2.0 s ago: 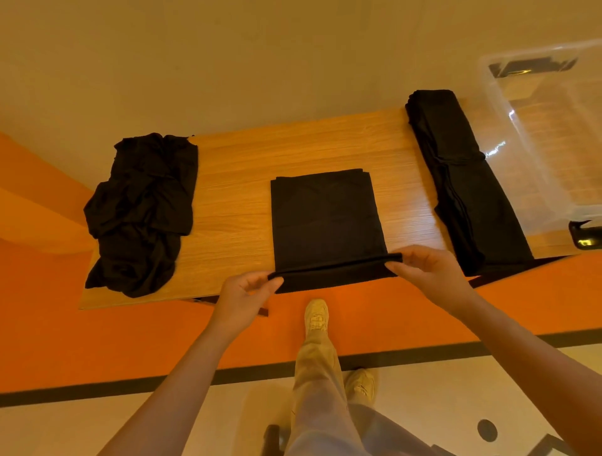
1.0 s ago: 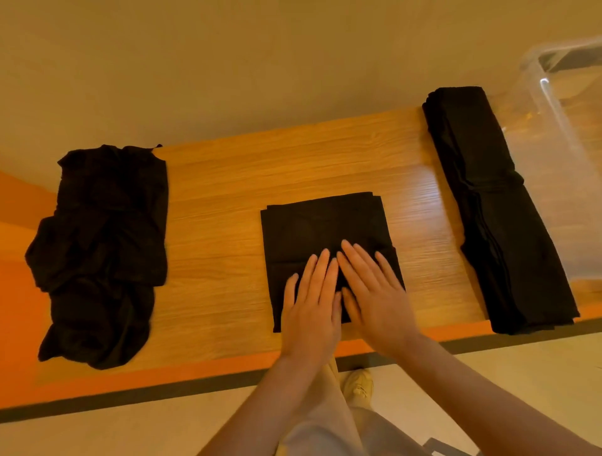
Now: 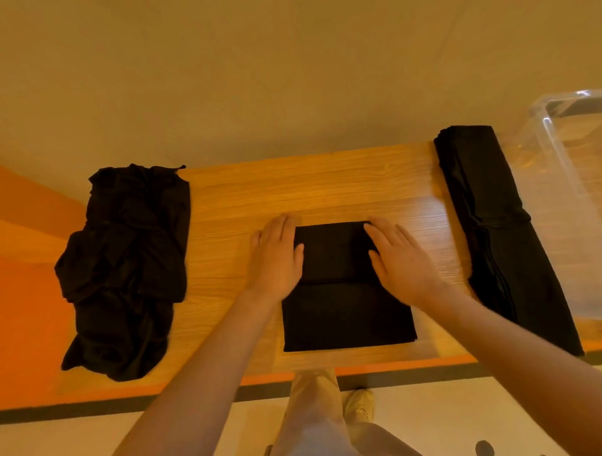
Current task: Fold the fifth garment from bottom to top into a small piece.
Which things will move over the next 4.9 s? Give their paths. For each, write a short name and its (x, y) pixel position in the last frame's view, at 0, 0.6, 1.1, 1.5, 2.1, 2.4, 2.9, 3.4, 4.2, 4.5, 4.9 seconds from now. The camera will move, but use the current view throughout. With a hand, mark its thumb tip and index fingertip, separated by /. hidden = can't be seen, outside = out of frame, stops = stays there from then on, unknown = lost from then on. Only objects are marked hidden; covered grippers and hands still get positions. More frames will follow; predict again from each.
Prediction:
black garment: (343, 285) (346, 292) (346, 285) (342, 297) (343, 302) (345, 309) (344, 309) (361, 304) (496, 284) (501, 294) (497, 291)
left hand: (303, 240)/(295, 214) (299, 236)/(300, 230) (303, 256)/(307, 240) (291, 328)/(298, 320) (338, 299)/(332, 271) (331, 316)/(321, 280) (312, 288)/(307, 263) (337, 280)/(330, 276) (539, 231)/(531, 205) (543, 239)/(548, 221) (537, 288)/(550, 255)
right hand: (369, 251)/(367, 222) (369, 235)/(372, 226) (392, 255)/(386, 241) (396, 337)/(390, 334) (342, 309)/(348, 276) (359, 321)/(378, 280) (389, 306)/(397, 277) (423, 313)/(432, 316) (570, 332)/(578, 341) (575, 343)/outside (523, 310)/(549, 295)

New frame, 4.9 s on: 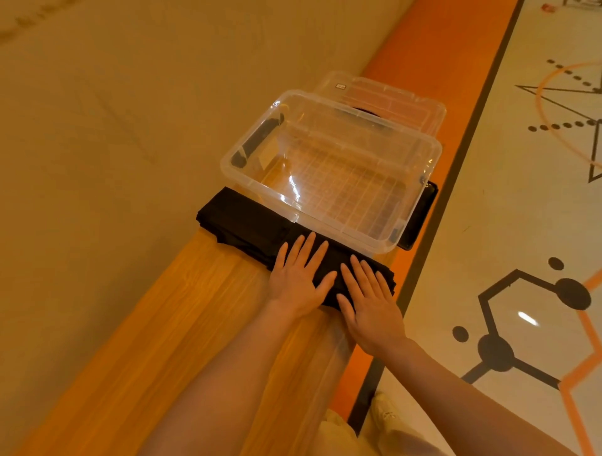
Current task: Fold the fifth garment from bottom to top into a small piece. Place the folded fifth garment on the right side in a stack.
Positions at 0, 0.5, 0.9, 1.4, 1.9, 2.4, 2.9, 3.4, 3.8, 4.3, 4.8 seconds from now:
black garment: (340, 266) (327, 255) (314, 243) (314, 243) (314, 243) hidden hidden hidden hidden hidden hidden
left hand: (333, 271)/(324, 238) (318, 292)/(303, 277) (301, 366)/(277, 345) outside outside outside outside outside outside unknown
right hand: (340, 293)/(345, 263) (342, 299)/(345, 274) (345, 343)/(327, 320) outside outside outside outside outside outside unknown

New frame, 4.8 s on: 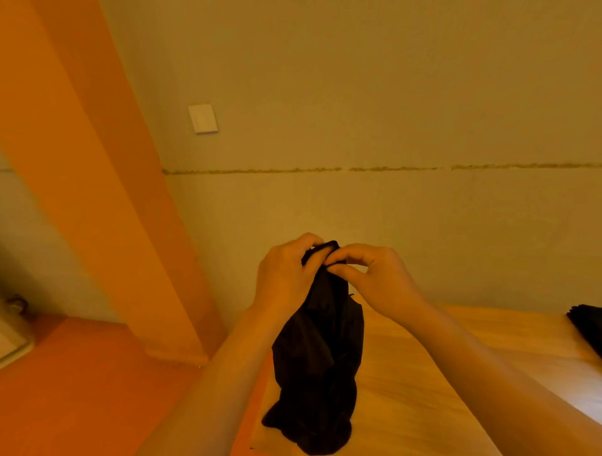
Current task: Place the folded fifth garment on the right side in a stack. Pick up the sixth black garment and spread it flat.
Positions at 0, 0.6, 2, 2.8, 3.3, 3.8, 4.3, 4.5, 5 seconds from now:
black sleeveless top: (318, 315) (333, 297) (382, 284) (533, 204) (544, 180) (538, 212) (560, 284) (553, 333) (524, 401)
left hand: (327, 245)/(330, 248) (277, 279)/(284, 269) (410, 204)/(410, 204) (485, 89)/(478, 90) (442, 84)/(436, 89) (425, 138)/(423, 140) (414, 249)/(410, 245) (413, 318)/(414, 312) outside/(406, 451)
right hand: (329, 266)/(322, 262) (390, 230)/(383, 224) (411, 211)/(408, 209) outside outside outside outside outside outside

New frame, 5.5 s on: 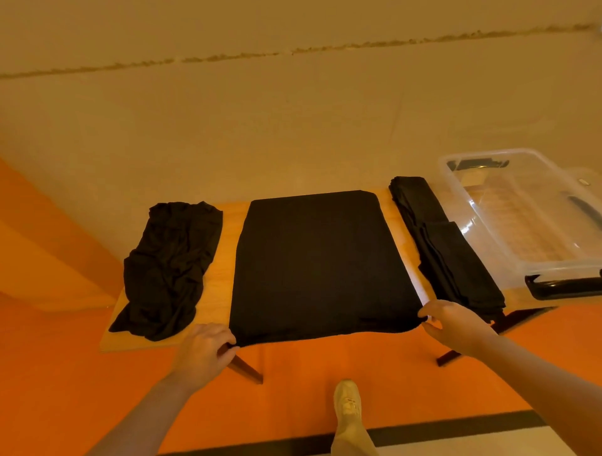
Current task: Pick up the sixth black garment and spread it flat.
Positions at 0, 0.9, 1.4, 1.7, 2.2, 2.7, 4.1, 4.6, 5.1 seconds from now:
black sleeveless top: (318, 263) (325, 253) (320, 245) (321, 242) (323, 239) (323, 241) (320, 249) (320, 251) (320, 260)
left hand: (239, 355)/(235, 351) (285, 226)/(273, 214) (266, 218)/(252, 208) (265, 219)/(252, 209) (260, 209)/(257, 205) (257, 206)/(248, 199) (286, 220)/(277, 202) (286, 262)/(280, 243) (277, 294)/(279, 281)
right hand: (422, 323)/(415, 311) (357, 218)/(363, 205) (320, 216)/(322, 202) (308, 223)/(311, 209) (308, 222)/(311, 209) (309, 223)/(311, 210) (342, 209)/(348, 196) (340, 250)/(338, 235) (350, 276)/(348, 258)

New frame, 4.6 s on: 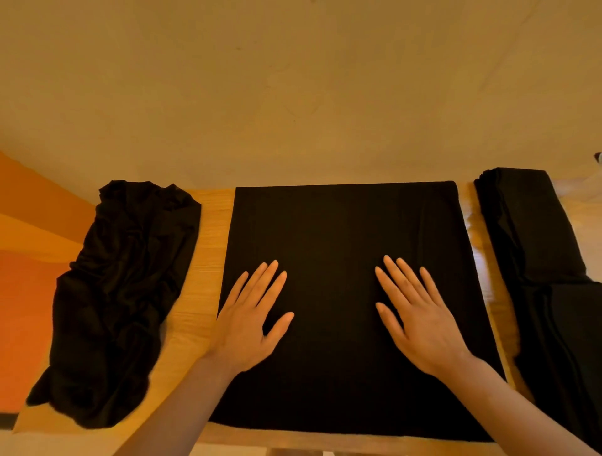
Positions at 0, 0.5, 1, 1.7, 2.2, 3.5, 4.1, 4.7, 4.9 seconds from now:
black sleeveless top: (346, 296) (345, 315) (345, 315) (326, 342) (314, 374) (327, 253) (327, 259) (345, 342) (345, 338)
left hand: (289, 310)/(283, 272) (270, 373)/(276, 343) (210, 440)/(226, 411) outside/(178, 451) outside (206, 182)/(207, 190) (290, 264)/(274, 234) (291, 379)/(275, 336) (267, 349)/(251, 310)
right hand: (379, 303)/(378, 269) (391, 358)/(392, 317) outside/(449, 418) outside outside (455, 176)/(449, 178) (388, 265)/(389, 234) (433, 388)/(433, 341) (437, 355)/(443, 312)

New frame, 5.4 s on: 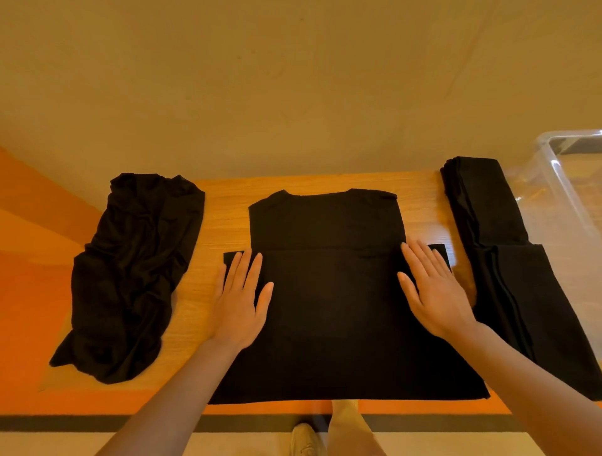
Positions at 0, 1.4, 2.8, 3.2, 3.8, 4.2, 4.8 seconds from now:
black sleeveless top: (334, 301) (338, 297) (329, 264) (329, 260) (330, 258) (336, 258) (337, 256)
left hand: (269, 283)/(257, 254) (235, 264)/(237, 255) (240, 183)/(229, 173) (308, 218)/(297, 193) (331, 209)/(326, 189) (263, 195)/(250, 180) (264, 255)/(246, 234)
right hand: (401, 272)/(404, 242) (428, 248)/(422, 237) (412, 178)/(422, 166) (353, 211)/(361, 188) (336, 205)/(340, 186) (390, 188)/(401, 170) (406, 250)/(417, 223)

